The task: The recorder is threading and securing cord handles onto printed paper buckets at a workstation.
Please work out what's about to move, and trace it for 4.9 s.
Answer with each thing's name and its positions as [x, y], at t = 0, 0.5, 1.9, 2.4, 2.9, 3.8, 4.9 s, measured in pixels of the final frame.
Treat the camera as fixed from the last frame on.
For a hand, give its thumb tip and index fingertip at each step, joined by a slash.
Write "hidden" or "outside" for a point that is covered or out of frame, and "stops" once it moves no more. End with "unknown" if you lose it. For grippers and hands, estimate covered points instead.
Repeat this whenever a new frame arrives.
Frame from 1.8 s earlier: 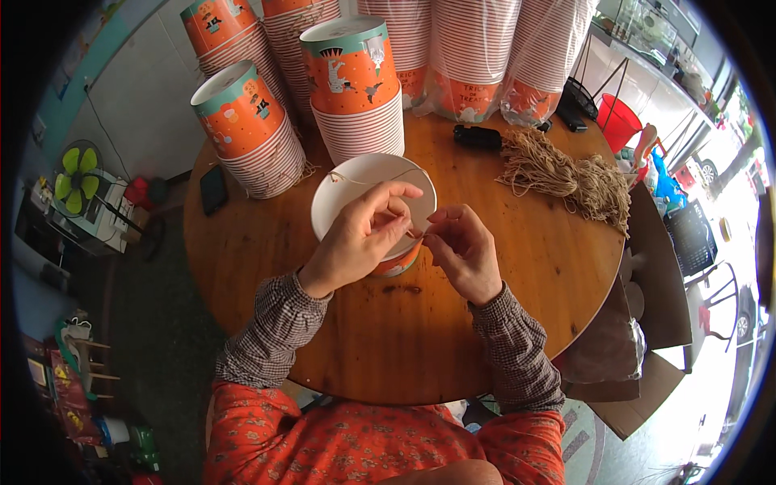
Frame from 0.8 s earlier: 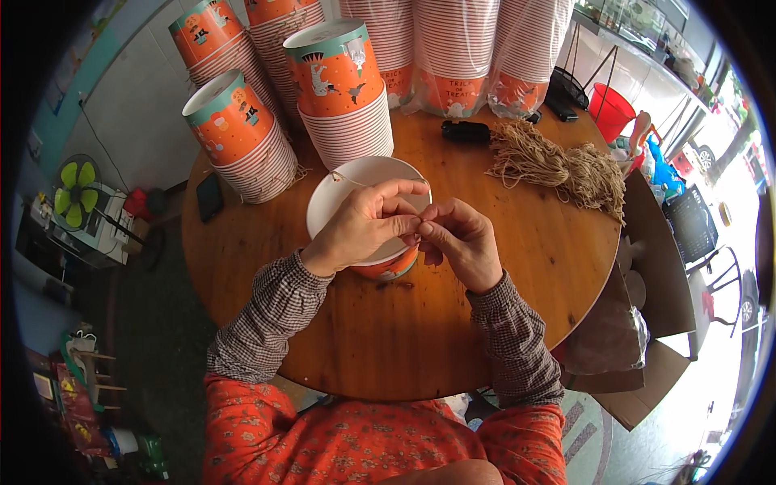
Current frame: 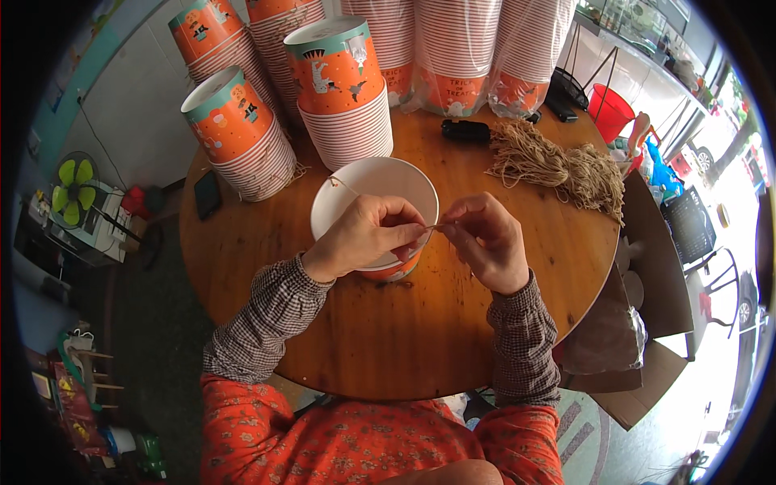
left hand: [422, 230]/[423, 231] [426, 231]/[430, 233] [427, 228]/[431, 223] [426, 232]/[424, 210] [416, 226]/[420, 200] [406, 227]/[408, 219] [404, 231]/[405, 226]
right hand: [446, 230]/[449, 214] [445, 207]/[445, 203] [427, 240]/[430, 229] [429, 222]/[427, 222] [429, 222]/[424, 212] [418, 240]/[425, 229] [418, 237]/[424, 228]

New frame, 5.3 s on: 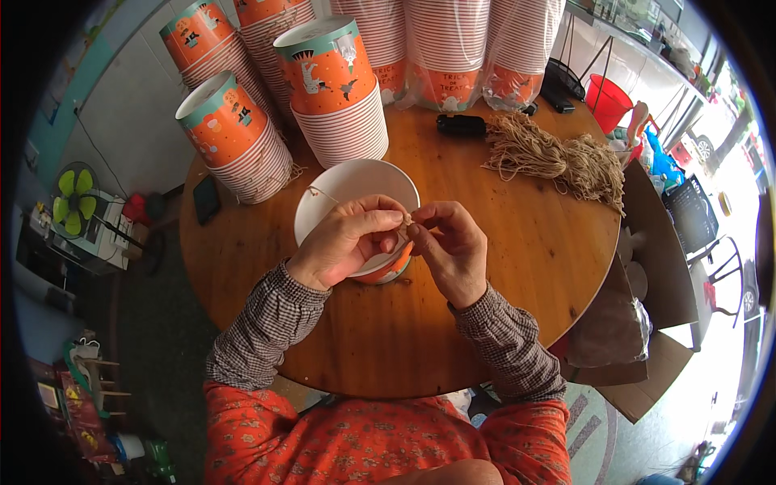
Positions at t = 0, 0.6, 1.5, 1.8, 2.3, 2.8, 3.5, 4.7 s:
orange printed paper bucket: [358, 216] [356, 216] [359, 216] [361, 215] [364, 214] [366, 214] [365, 221] [395, 233]
tan twine cord: [337, 201] [334, 200] [353, 198] [334, 194] [348, 196] [356, 202] [360, 207] [464, 212]
left hand: [393, 215]/[402, 217] [406, 224]/[408, 223] [414, 223]/[417, 225] [417, 222]/[420, 221] [423, 227]/[426, 224] [424, 235]/[421, 234] [413, 231]/[412, 227] [414, 295]/[411, 292]
right hand: [412, 229]/[417, 218] [421, 227]/[424, 222] [437, 218]/[440, 216] [431, 221]/[433, 220] [433, 222]/[436, 220] [439, 218]/[444, 220] [431, 217]/[415, 211] [479, 199]/[483, 193]

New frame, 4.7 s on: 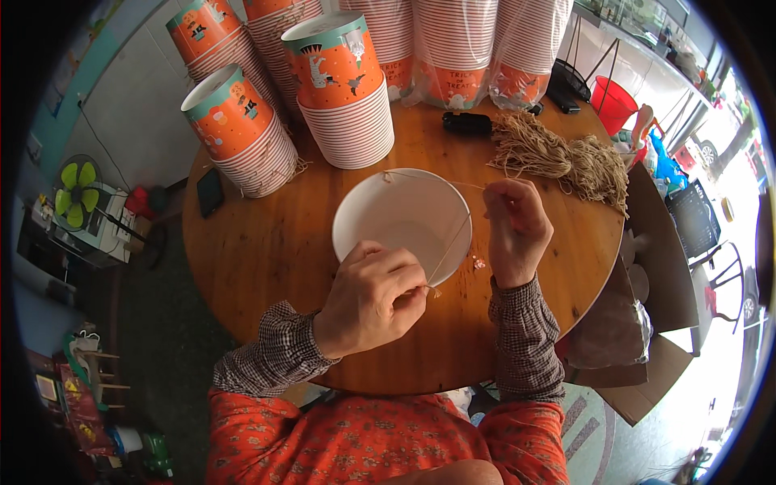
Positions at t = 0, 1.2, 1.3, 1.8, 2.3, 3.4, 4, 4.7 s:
orange printed paper bucket: [401, 228] [364, 215] [338, 204] [259, 95] [233, 102] [227, 115] stops
tan twine cord: [470, 209] [430, 228] [398, 242] hidden hidden hidden hidden hidden
orange printed paper bucket: [333, 62] [333, 62] [333, 62] [333, 62] [333, 62] [333, 62] [325, 63] [336, 44]
left hand: [419, 290]/[415, 288] [374, 261]/[372, 254] [361, 251]/[357, 243] [185, 133]/[191, 124] [210, 144]/[215, 153] [239, 153]/[205, 133] [338, 233]/[331, 214] [335, 227]/[324, 200]
right hand: [485, 196]/[489, 191] [449, 225]/[446, 218] [432, 243]/[427, 237] [419, 256]/[412, 250] [418, 253]/[412, 248] [513, 158]/[509, 153] [331, 45]/[335, 29] [330, 17]/[338, 10]

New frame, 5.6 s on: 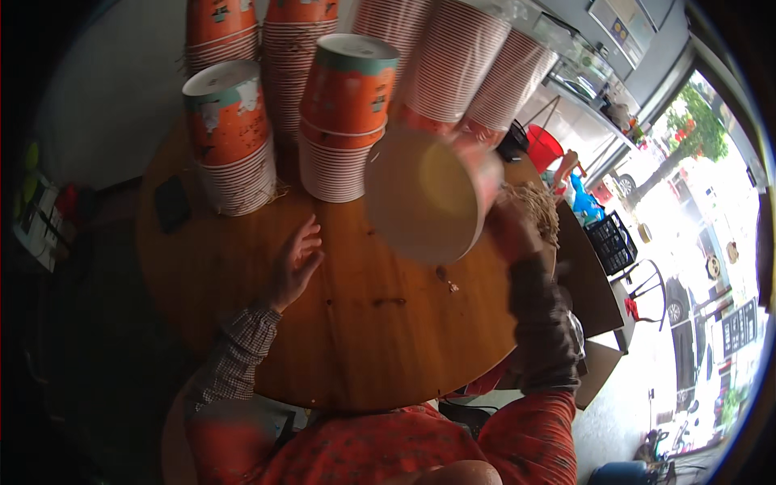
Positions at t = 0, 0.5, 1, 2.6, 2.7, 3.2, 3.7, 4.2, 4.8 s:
orange printed paper bucket: [433, 194] [370, 226] [331, 204] [340, 209] stops
tan twine cord: hidden hidden hidden [422, 263] [421, 264] [438, 254] [441, 252] [441, 252] [399, 266]
left hand: [321, 252]/[312, 219] [328, 266]/[316, 240] [290, 250]/[282, 236] [398, 289]/[400, 282] [395, 295]/[397, 289] [385, 267]/[382, 263] [385, 252]/[392, 291] [393, 269]/[386, 273] [387, 272]/[384, 269]
right hand: [486, 203]/[482, 204] [431, 225]/[427, 223] [503, 220]/[503, 220] [428, 239]/[424, 242] [425, 243]/[421, 246] [398, 269]/[392, 272] [403, 268]/[400, 270] [400, 273]/[400, 269] [404, 267]/[405, 265]

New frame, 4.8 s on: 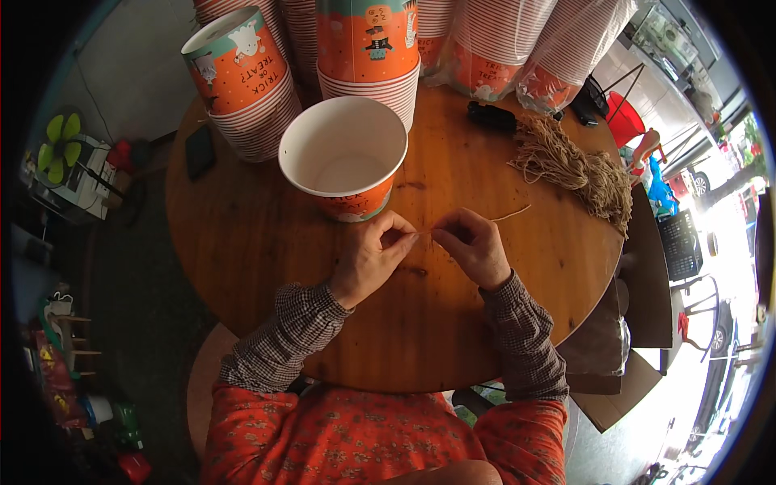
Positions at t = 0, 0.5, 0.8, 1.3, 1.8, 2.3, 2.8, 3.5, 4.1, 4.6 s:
orange printed paper bucket: [344, 156] [344, 156] [344, 156] [344, 156] [372, 157] [367, 162] [365, 162] [342, 175] [340, 180] [344, 189]
tan twine cord: [429, 232] [486, 223] [423, 236] [445, 237] [431, 230] [479, 232] [480, 228] [471, 234] [473, 233] [486, 232]
left hand: [413, 237]/[409, 233] [415, 230]/[416, 246] [418, 235]/[408, 236] [407, 210]/[402, 189] [347, 183]/[344, 173] [352, 194]/[353, 182] [360, 198]/[362, 188] [380, 180]/[387, 167] [387, 188]/[387, 186] [404, 186]/[407, 180]
right hand: [436, 234]/[438, 231] [431, 238]/[433, 236] [431, 235]/[434, 230] [443, 218]/[445, 222] [442, 197]/[437, 201] [417, 171]/[414, 169] [418, 175]/[413, 174] [403, 192]/[401, 189] [400, 197]/[399, 193] [407, 197]/[407, 188]

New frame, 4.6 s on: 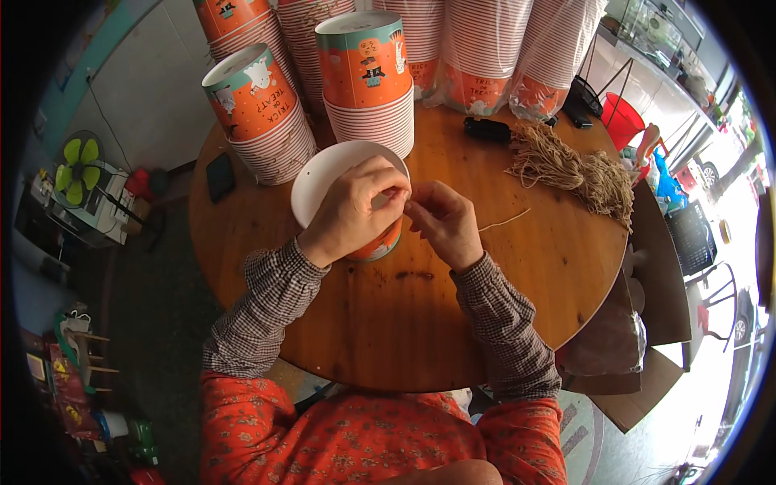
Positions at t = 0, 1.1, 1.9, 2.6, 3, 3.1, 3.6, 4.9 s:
orange printed paper bucket: [350, 198] [380, 166] stops
tan twine cord: [480, 229] [420, 201] [425, 219] [424, 190] [423, 219] [420, 221] [420, 217] [416, 228]
left hand: [402, 193]/[404, 187] [400, 181]/[399, 176] [414, 181]/[416, 187] [415, 180]/[417, 182] [419, 186]/[420, 185] [419, 190]/[420, 186] [405, 192]/[399, 190] [414, 197]/[412, 180]
right hand: [407, 204]/[408, 197] [434, 203]/[436, 187] [436, 190]/[436, 183] [425, 197]/[428, 184] [430, 196]/[431, 191] [435, 193]/[436, 190] [440, 189]/[443, 185] [421, 199]/[420, 194]

